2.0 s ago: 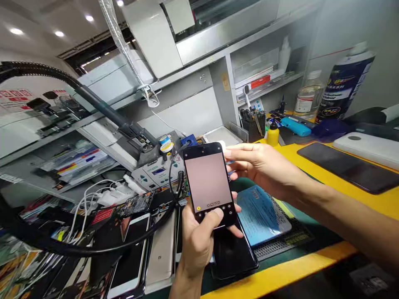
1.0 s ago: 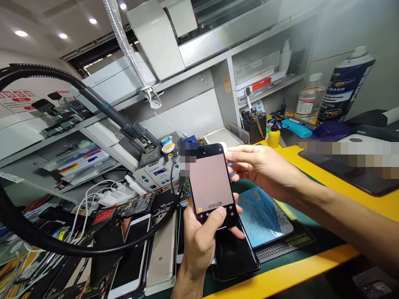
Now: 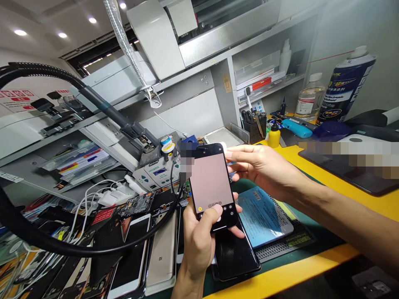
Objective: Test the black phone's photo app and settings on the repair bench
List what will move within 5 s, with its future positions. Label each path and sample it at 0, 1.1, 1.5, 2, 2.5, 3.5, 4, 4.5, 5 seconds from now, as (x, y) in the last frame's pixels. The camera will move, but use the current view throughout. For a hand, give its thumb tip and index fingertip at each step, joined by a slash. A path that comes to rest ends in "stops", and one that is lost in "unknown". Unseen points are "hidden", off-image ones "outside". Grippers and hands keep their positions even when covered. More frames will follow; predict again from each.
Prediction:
left hand: (221, 202)/(224, 192) (220, 215)/(223, 194) (221, 216)/(222, 192) (221, 213)/(222, 195) (219, 211)/(219, 194) (223, 203)/(222, 190) (224, 200)/(215, 179) (222, 205)/(223, 193) (219, 206)/(213, 178)

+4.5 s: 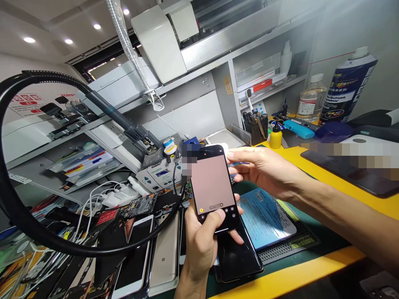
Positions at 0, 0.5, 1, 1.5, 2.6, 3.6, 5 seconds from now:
left hand: (224, 206)/(225, 195) (221, 207)/(215, 180) (222, 204)/(218, 183) (222, 203)/(214, 180) (219, 206)/(211, 182) (215, 208)/(219, 184) (215, 217)/(210, 183)

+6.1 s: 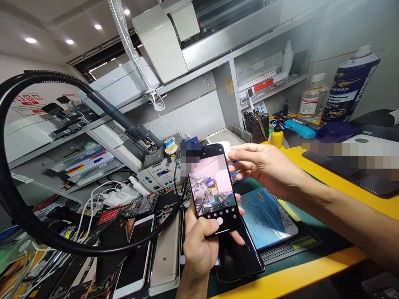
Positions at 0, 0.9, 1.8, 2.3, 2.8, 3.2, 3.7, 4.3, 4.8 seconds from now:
small white card: (225, 148) (226, 147) (226, 146) (226, 147) (239, 132) (223, 143) (224, 146) stops
left hand: (215, 221)/(211, 182) (217, 223)/(220, 194) (222, 224)/(221, 195) (221, 222)/(216, 185) (219, 223)/(220, 196) (222, 223)/(224, 197) (222, 225)/(217, 192) stops
right hand: (227, 154)/(225, 156) (226, 154)/(224, 157) (227, 154)/(225, 154) (228, 154)/(227, 155) (244, 137)/(244, 134) (228, 153)/(228, 152) (227, 159)/(225, 155) (225, 157)/(222, 159) (226, 158)/(222, 158)

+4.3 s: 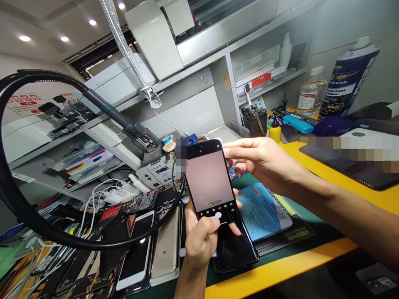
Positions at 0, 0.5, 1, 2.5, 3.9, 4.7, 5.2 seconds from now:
left hand: (217, 219)/(214, 190) (217, 219)/(214, 189) (217, 218)/(214, 189) (215, 220)/(210, 180) (216, 213)/(213, 182) (217, 203)/(214, 183) (213, 203)/(224, 190)

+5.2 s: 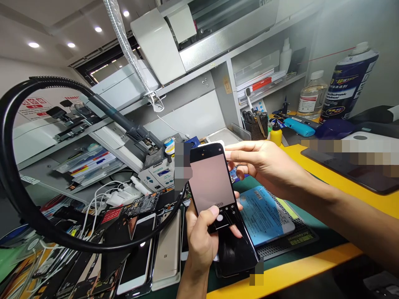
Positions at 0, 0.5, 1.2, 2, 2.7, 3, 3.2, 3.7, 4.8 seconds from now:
black smartphone with camera app open: (213, 186) (212, 186) (211, 186) (212, 187) (211, 187) (207, 186) (205, 184) (208, 184) (199, 183)
small white card: (221, 145) (221, 144) (221, 144) (221, 145) (221, 145) (228, 163) (235, 174) (245, 186) (247, 180)
left hand: (215, 206)/(225, 194) (218, 208)/(220, 191) (223, 207)/(223, 191) (214, 216)/(220, 191) (186, 199)/(217, 178) (181, 192)/(219, 185) (184, 188)/(216, 182) (190, 186)/(215, 177) (182, 186)/(210, 182)
right hand: (221, 158)/(220, 156) (221, 157)/(218, 155) (221, 156)/(219, 156) (220, 156)/(217, 154) (220, 157)/(221, 158) (236, 163)/(234, 165) (244, 168)/(238, 170) (221, 181)/(206, 174) (248, 188)/(247, 177)

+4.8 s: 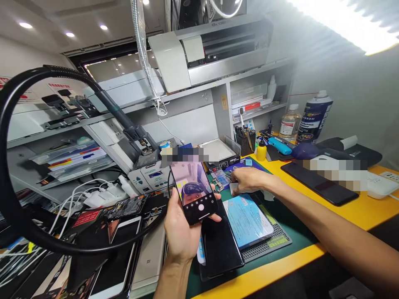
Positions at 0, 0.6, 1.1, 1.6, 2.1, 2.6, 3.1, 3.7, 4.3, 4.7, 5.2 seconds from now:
black smartphone with camera app open: (193, 184) (194, 187) (198, 187) stops
small white card: (234, 188) (234, 184) (230, 144) (205, 136) (195, 146) (195, 148) stops
left hand: (178, 186)/(203, 184) (178, 188)/(206, 183) (182, 186)/(209, 183) (183, 186)/(209, 182) (183, 187)/(212, 182) (182, 188)/(212, 183) (205, 204)/(209, 188) (200, 193)/(210, 186) (200, 196)/(211, 190) (208, 194)/(211, 189) (198, 204)/(209, 190)
right hand: (235, 195)/(235, 186) (238, 189)/(230, 181) (231, 149)/(224, 141) (206, 139)/(209, 139) (201, 140)/(201, 144) (202, 142)/(201, 145) stops

